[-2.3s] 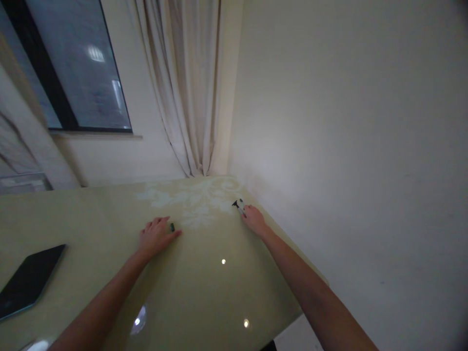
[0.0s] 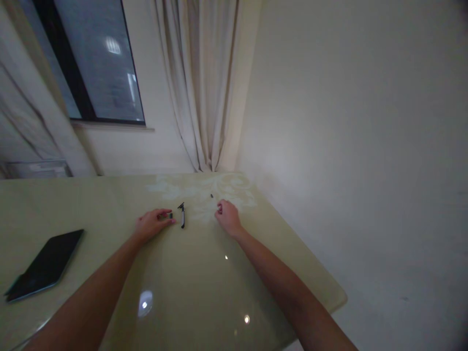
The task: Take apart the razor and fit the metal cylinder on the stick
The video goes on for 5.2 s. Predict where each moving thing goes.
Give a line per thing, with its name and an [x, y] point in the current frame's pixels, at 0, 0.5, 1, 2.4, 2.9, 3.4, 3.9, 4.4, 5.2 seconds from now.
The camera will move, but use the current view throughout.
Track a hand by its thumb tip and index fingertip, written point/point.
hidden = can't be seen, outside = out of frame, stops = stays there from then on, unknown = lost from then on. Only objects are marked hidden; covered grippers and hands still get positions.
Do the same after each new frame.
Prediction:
black and silver razor handle: [184, 216] [184, 216] [184, 216] [182, 218] [194, 208] [221, 220] [218, 189] [227, 198] [227, 198]
white toothbrush with dark bristles: [218, 206] [196, 214] [204, 213] stops
green and black razor cartridge: [181, 206] [181, 206] [181, 206] [182, 206] [197, 193] [225, 200] [212, 178] [224, 187] [231, 182]
left hand: [174, 218]/[171, 212] [175, 218]/[170, 212] [158, 211]/[147, 223] [183, 225]/[177, 231] [194, 216]/[190, 223] [217, 231]/[216, 233] [194, 179]/[196, 192] [224, 204]/[223, 189] [220, 207]/[223, 192]
right hand: [221, 212]/[218, 207] [194, 220]/[194, 213] [214, 228]/[217, 235] [215, 226]/[225, 236] [215, 222]/[225, 233] [222, 215]/[217, 221] [218, 190]/[212, 189] [225, 194]/[224, 209] [224, 199]/[226, 211]

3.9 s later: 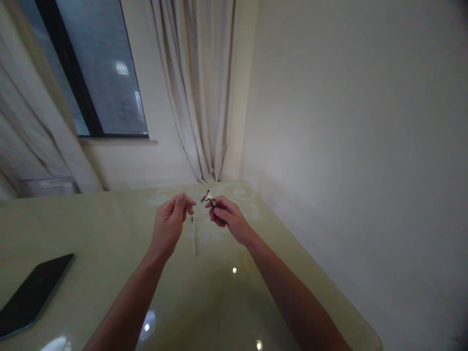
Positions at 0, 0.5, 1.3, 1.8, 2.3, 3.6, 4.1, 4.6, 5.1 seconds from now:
black and silver razor handle: [214, 206] [222, 217] [222, 217] [222, 218] [221, 217] [249, 190] [243, 198] [224, 209] [221, 210]
green and black razor cartridge: [168, 235] [168, 235] [168, 235] [168, 235] [168, 235] [168, 235] [168, 235] [168, 235] [181, 224]
green and black razor cartridge: [205, 196] [214, 210] [216, 208] [216, 203] [218, 191] hidden [242, 219] hidden hidden
left hand: [188, 195]/[191, 209] [219, 224]/[220, 205] [216, 227]/[219, 209] stops
right hand: [214, 207]/[209, 205] [221, 212]/[221, 229] [220, 219]/[223, 232] [221, 219]/[223, 232] [219, 219]/[222, 234] [250, 187]/[242, 205] [243, 194]/[237, 211] [223, 206]/[222, 222] [217, 212]/[221, 225]

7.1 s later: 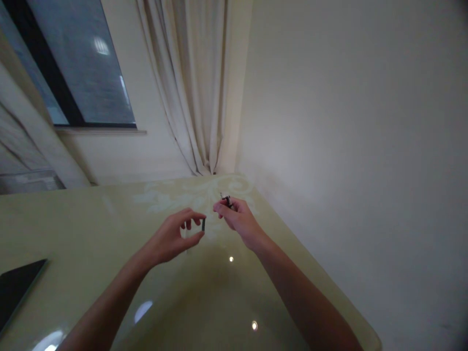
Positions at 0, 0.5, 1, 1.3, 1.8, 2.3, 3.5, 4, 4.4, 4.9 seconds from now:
black and silver razor handle: [229, 203] [229, 218] [226, 223] [236, 209] [229, 208] [228, 209] [208, 219] [209, 220] stops
green and black razor cartridge: [203, 224] [205, 213] [209, 215] [210, 208] [209, 218] [208, 218] [194, 214] [193, 216] [193, 218] [195, 220]
left hand: [201, 235]/[206, 223] [200, 217]/[207, 209] [205, 217]/[207, 220] [203, 211]/[206, 207] [211, 224]/[212, 205] [213, 227]/[210, 205] [197, 225]/[200, 202] [196, 229]/[201, 204] [200, 230]/[202, 205] [203, 235]/[204, 207]
right hand: [214, 204]/[217, 212] [206, 221]/[205, 209] [207, 221]/[202, 213] [208, 213]/[209, 210] [206, 214]/[205, 218] [208, 212]/[205, 217] [208, 215]/[214, 238] [209, 215]/[209, 242] [208, 216]/[206, 242] [206, 223]/[203, 244]

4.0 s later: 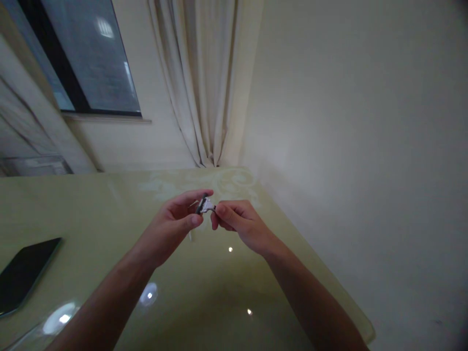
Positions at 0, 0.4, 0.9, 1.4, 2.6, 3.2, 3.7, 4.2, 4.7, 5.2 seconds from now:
black and silver razor handle: [216, 209] [216, 210] [217, 212] [217, 211] [248, 198] [245, 206] [246, 209] stops
white toothbrush with dark bristles: hidden hidden hidden hidden [190, 218] [207, 210] [231, 191] [255, 179] [250, 184] [211, 184]
green and black razor cartridge: [201, 205] [201, 206] [203, 208] [203, 208] [238, 194] [239, 201] stops
green and black razor cartridge: hidden hidden hidden hidden [233, 210] [233, 210] [233, 210] [230, 209] [222, 206] [195, 194]
left hand: [204, 217]/[208, 193] [207, 218]/[208, 194] [209, 223]/[211, 197] [208, 225]/[210, 196] [195, 224]/[182, 236] [206, 220]/[196, 232] [228, 212]/[221, 221] [232, 215]/[229, 203] [226, 212]/[225, 205] [197, 200]/[195, 185]
right hand: [216, 205]/[215, 230] [216, 205]/[212, 230] [213, 212]/[209, 231] [215, 212]/[207, 229] [243, 198]/[242, 202] [242, 205]/[243, 209] [228, 186]/[227, 200] [251, 177]/[248, 190] [243, 182]/[243, 194] [197, 190]/[199, 199]

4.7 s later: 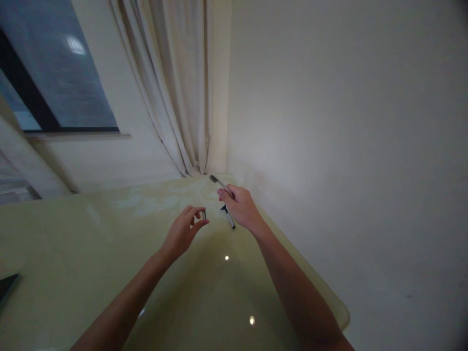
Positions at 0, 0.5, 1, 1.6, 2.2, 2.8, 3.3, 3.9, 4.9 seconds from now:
white toothbrush with dark bristles: [226, 189] [183, 194] [193, 199] [192, 202] [197, 200] [195, 203] [194, 204] [189, 205] [184, 200]
green and black razor cartridge: [204, 214] [166, 206] [177, 212] [176, 216] [171, 213] [178, 220] [178, 217] [173, 211] [157, 202]
left hand: [208, 219]/[207, 213] [168, 212]/[167, 197] [177, 218]/[175, 204] [173, 219]/[173, 211] [165, 218]/[161, 218] [180, 229]/[176, 212] [179, 224]/[179, 208] [174, 220]/[172, 207] [163, 211]/[156, 193]
right hand: [219, 188]/[221, 200] [168, 202]/[172, 211] [178, 208]/[183, 216] [177, 213]/[181, 219] [178, 204]/[184, 217] [176, 211]/[181, 219] [177, 207]/[174, 216] [168, 212]/[172, 221] [179, 196]/[173, 206]

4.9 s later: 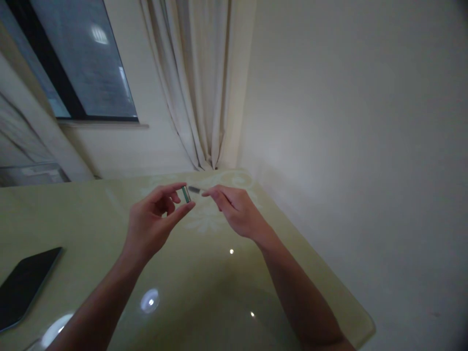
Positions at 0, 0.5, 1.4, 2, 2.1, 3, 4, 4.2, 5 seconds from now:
white toothbrush with dark bristles: [212, 194] [211, 193] [210, 196] [214, 194] [209, 199] [214, 194] [207, 199] [213, 197] [214, 235]
green and black razor cartridge: [186, 194] [187, 194] [187, 195] [190, 198] [191, 198] [191, 199] [187, 192] [184, 193] [193, 223]
left hand: [192, 203]/[185, 185] [191, 202]/[184, 184] [193, 203]/[189, 186] [195, 206]/[192, 189] [196, 207]/[193, 190] [196, 207]/[194, 191] [191, 201]/[188, 187] [190, 199]/[186, 186] [197, 227]/[193, 216]
right hand: [209, 190]/[200, 199] [205, 195]/[199, 196] [207, 199]/[201, 196] [211, 198]/[205, 196] [211, 198]/[205, 197] [211, 197]/[206, 195] [204, 200]/[203, 204] [206, 198]/[206, 204] [211, 234]/[210, 242]

